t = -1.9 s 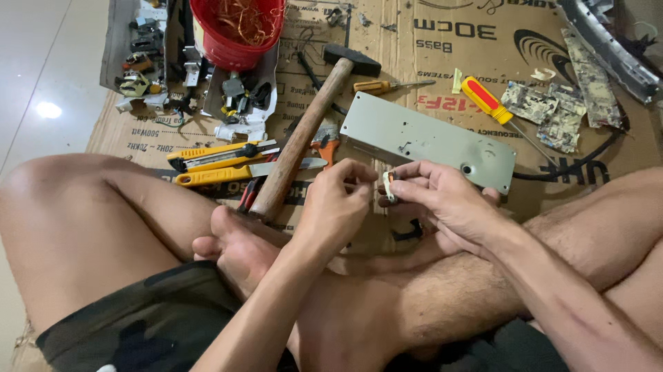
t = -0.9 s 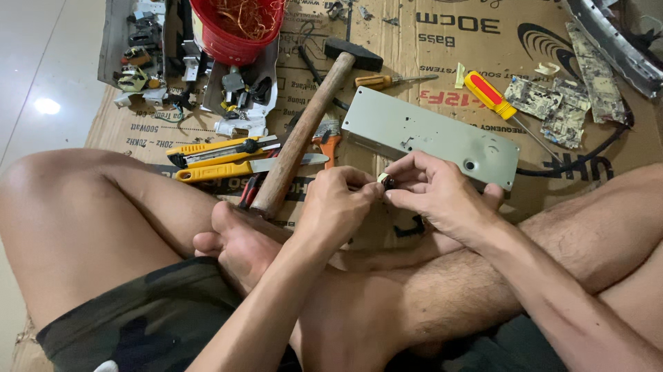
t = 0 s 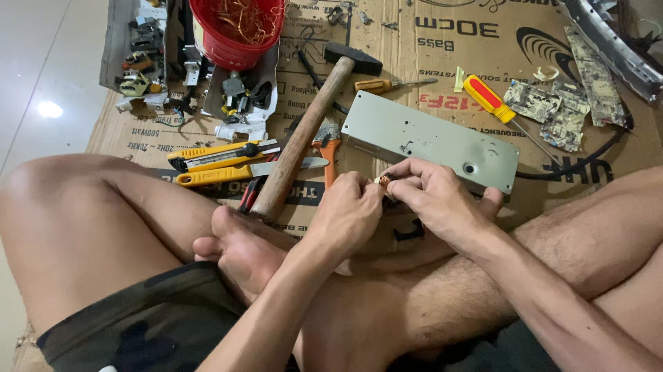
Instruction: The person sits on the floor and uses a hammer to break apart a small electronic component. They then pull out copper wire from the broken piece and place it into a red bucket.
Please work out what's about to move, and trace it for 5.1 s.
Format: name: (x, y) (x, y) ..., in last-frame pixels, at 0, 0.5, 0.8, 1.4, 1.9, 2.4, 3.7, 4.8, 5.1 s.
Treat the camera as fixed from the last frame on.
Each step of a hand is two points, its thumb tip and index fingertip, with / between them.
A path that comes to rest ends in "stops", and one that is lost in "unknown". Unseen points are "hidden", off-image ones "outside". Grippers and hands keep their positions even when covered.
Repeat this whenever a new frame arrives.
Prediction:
wooden-handled hammer: (309, 125) (309, 125) (309, 125) (309, 125) (309, 125) (309, 125) (312, 104) (433, 151) (434, 157)
small copper-wound transformer: (384, 182) (397, 168) (412, 154) (399, 168) (383, 180) (387, 185) (430, 138) (451, 130) (456, 133)
left hand: (372, 187)/(374, 201) (377, 186)/(378, 199) (361, 170)/(372, 182) (395, 182)/(388, 176) (372, 179)/(375, 190) (379, 180)/(378, 193) (305, 130)/(296, 123) (417, 207)/(384, 229) (422, 203)/(388, 227)
right hand: (388, 181)/(388, 167) (398, 164)/(408, 153) (423, 145)/(420, 139) (401, 170)/(409, 158) (386, 183)/(393, 170) (384, 188)/(388, 170) (438, 131)/(434, 125) (443, 138)/(452, 128) (452, 151)/(448, 136)

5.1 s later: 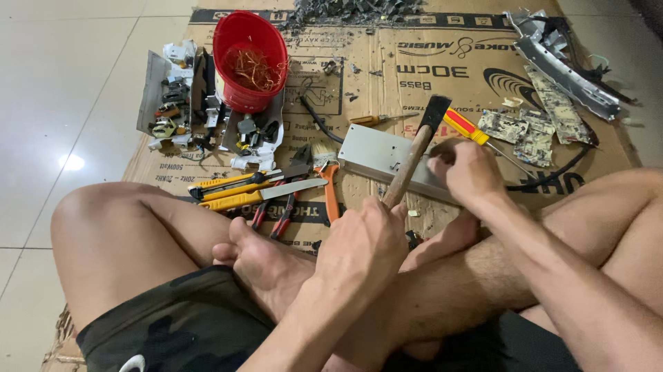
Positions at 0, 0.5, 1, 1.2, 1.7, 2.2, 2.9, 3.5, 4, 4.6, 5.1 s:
wooden-handled hammer: (408, 165) (399, 158) (391, 163) (401, 115) (416, 114) (404, 164) (404, 158) (406, 162) (401, 133) (330, 138) (330, 138)
small copper-wound transformer: (436, 155) (423, 151) (418, 149) (417, 148) (423, 149) (428, 153) (424, 149) (427, 153) (421, 149) (408, 151) (408, 151)
left hand: (403, 204)/(379, 230) (393, 202)/(372, 228) (387, 207)/(377, 229) (397, 162)/(381, 188) (409, 162)/(394, 190) (392, 203)/(388, 227) (403, 194)/(386, 222) (404, 205)/(387, 227) (401, 180)/(381, 203) (393, 167)/(384, 159) (414, 167)/(418, 166)
right hand: (434, 170)/(430, 158) (419, 162)/(427, 154) (421, 158)/(431, 152) (418, 158)/(432, 152) (418, 155)/(432, 153) (424, 159)/(434, 153) (428, 153)/(438, 162) (421, 156)/(430, 158) (417, 162)/(430, 158) (430, 175)/(429, 153) (420, 170)/(418, 155)

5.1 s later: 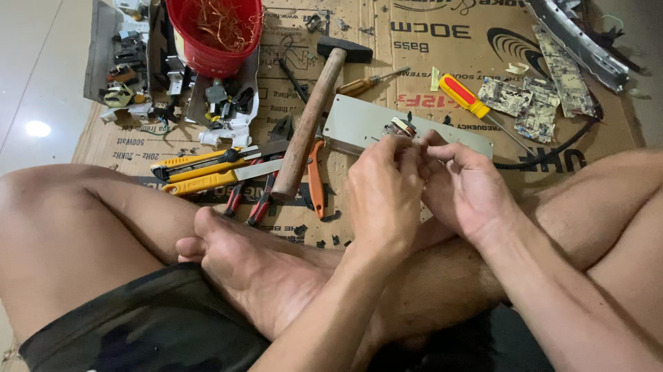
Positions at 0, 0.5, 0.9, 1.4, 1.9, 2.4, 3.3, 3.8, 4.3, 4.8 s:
small copper-wound transformer: (402, 127) (402, 127) (402, 127) (401, 127) (388, 153) (370, 163) (386, 177) (361, 162) (341, 156) (376, 186)
left hand: (408, 149)/(413, 146) (411, 161)/(410, 169) (408, 164)/(395, 173) (380, 161)/(384, 186) (390, 169)/(381, 160) (386, 170)/(377, 170) (395, 194)/(389, 175) (374, 177)/(358, 162) (349, 159)/(350, 156) (393, 195)/(386, 196)
right hand: (414, 149)/(412, 131) (430, 146)/(423, 136) (434, 140)/(419, 144) (398, 136)/(408, 120) (393, 157)/(395, 154) (375, 166)/(381, 157) (403, 150)/(396, 163) (450, 132)/(440, 144) (459, 124)/(452, 123) (419, 138)/(398, 159)

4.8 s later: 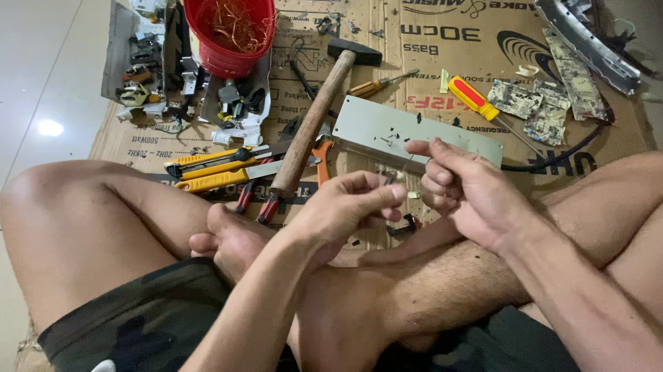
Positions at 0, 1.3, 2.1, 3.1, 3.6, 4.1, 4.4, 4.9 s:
small copper-wound transformer: (390, 184) (370, 171) (384, 178) (382, 180) (380, 178) (381, 176) (377, 174) (363, 172)
left hand: (407, 194)/(399, 195) (380, 179)/(372, 171) (394, 189)/(389, 180) (387, 188)/(380, 177) (386, 187)/(378, 177) (390, 186)/(381, 180) (381, 181)/(375, 182) (360, 163)/(368, 166)
right hand: (433, 138)/(412, 158) (452, 132)/(492, 98) (401, 171)/(402, 180) (399, 176)/(395, 186) (398, 176)/(396, 181) (403, 172)/(399, 184) (397, 169)/(391, 184) (407, 175)/(399, 188)

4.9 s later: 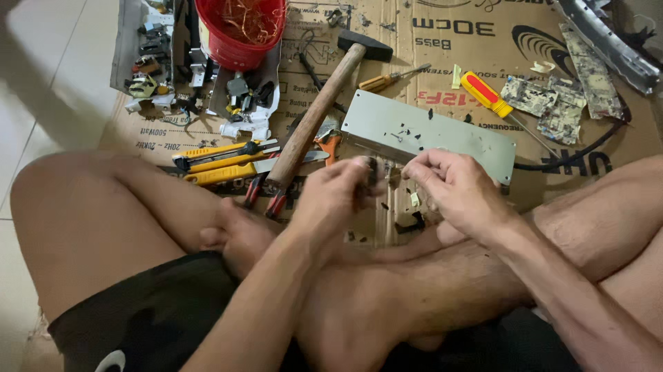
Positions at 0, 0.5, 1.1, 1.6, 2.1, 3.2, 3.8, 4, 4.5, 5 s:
small copper-wound transformer: (370, 169) (378, 178) (371, 170) (395, 185) (376, 179) (363, 161) (374, 172) (396, 188) (380, 180) (391, 188)
thin copper wire strand: hidden (430, 149) (425, 161) (421, 170) hidden (415, 149) (411, 132) (412, 143) (436, 148) (400, 182)
left hand: (367, 160)/(375, 164) (377, 168)/(383, 173) (373, 156)/(375, 156) (399, 177)/(402, 182) (386, 176)/(378, 171) (356, 153)/(358, 153) (380, 164)/(374, 164) (409, 197)/(401, 186) (389, 186)/(384, 180) (393, 182)/(395, 199)
right hand: (415, 172)/(406, 186) (475, 131)/(463, 136) (380, 200)/(369, 159) (433, 156)/(431, 177) (424, 161)/(426, 130) (463, 151)/(460, 158) (389, 182)/(395, 183) (420, 155)/(418, 166) (485, 137)/(478, 147) (404, 173)/(388, 179)

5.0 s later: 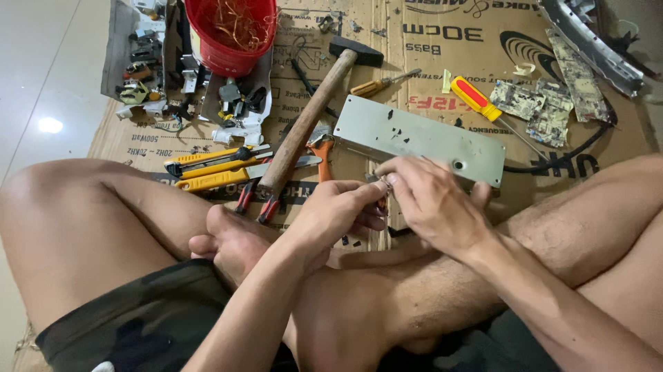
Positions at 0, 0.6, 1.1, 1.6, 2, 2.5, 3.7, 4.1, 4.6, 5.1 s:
small copper-wound transformer: (382, 192) (329, 157) (367, 178) (379, 184) (396, 201) (363, 176) (377, 185) (349, 166) (378, 206) (365, 173)
thin copper wire strand: (392, 186) (375, 183) (406, 173) (391, 190) (422, 175) (407, 167) (406, 198) (412, 192) (427, 170) (402, 195)
left hand: (384, 186)/(386, 203) (336, 158)/(337, 169) (373, 174)/(370, 175) (379, 173)/(379, 180) (403, 206)/(402, 203) (367, 173)/(368, 168) (384, 195)/(372, 180) (361, 173)/(347, 161) (396, 222)/(394, 219) (376, 165)/(362, 172)
right hand: (395, 177)/(379, 183) (400, 184)/(403, 197) (438, 164)/(430, 169) (399, 192)/(400, 201) (444, 152)/(429, 157) (431, 155)/(422, 161) (402, 184)/(398, 190) (424, 167)/(417, 178) (443, 144)/(441, 152) (408, 185)/(382, 159)

